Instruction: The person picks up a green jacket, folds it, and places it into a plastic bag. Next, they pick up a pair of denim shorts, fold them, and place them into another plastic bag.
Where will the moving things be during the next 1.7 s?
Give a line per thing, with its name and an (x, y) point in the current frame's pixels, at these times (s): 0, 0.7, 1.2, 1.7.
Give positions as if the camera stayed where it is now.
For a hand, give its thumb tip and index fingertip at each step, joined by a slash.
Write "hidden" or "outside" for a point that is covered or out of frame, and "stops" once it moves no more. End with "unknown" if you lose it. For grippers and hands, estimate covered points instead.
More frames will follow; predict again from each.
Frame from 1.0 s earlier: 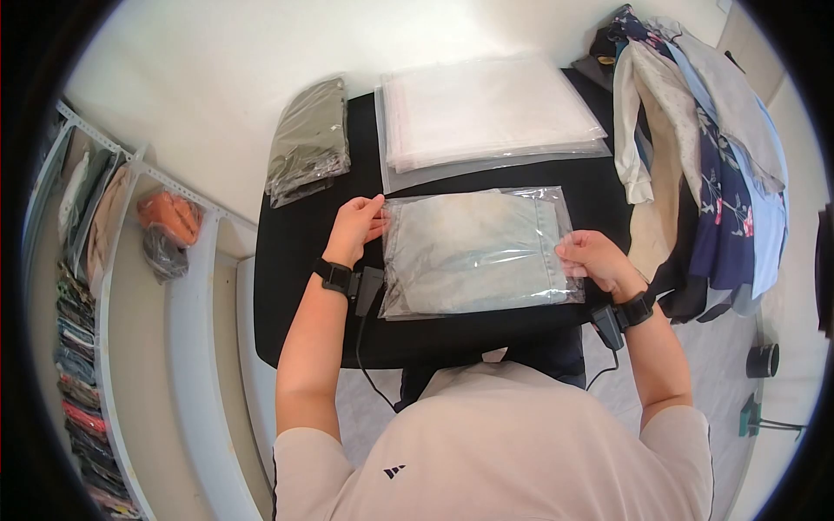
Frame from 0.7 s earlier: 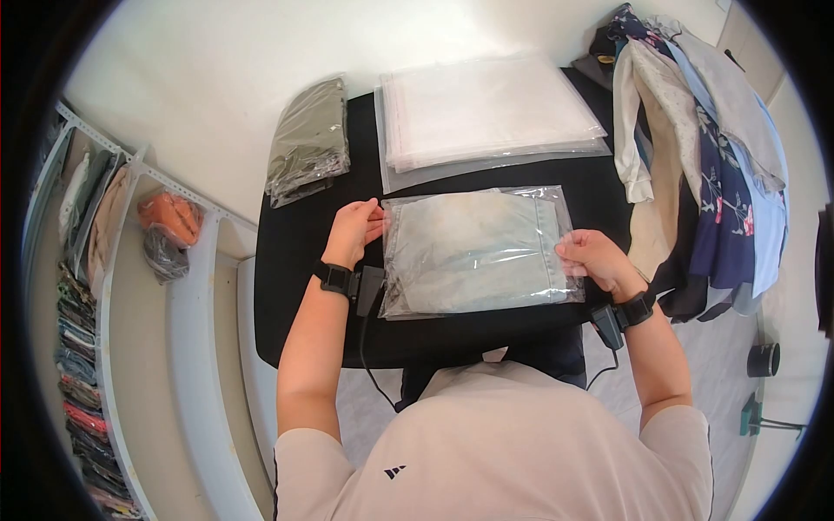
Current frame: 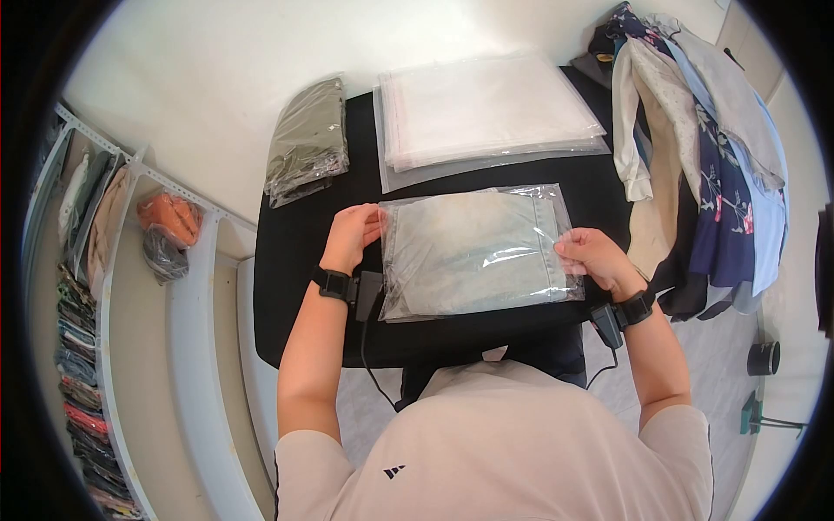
left hand: (376, 200)/(381, 210) (377, 199)/(382, 203) (389, 237)/(383, 251) (392, 237)/(408, 242)

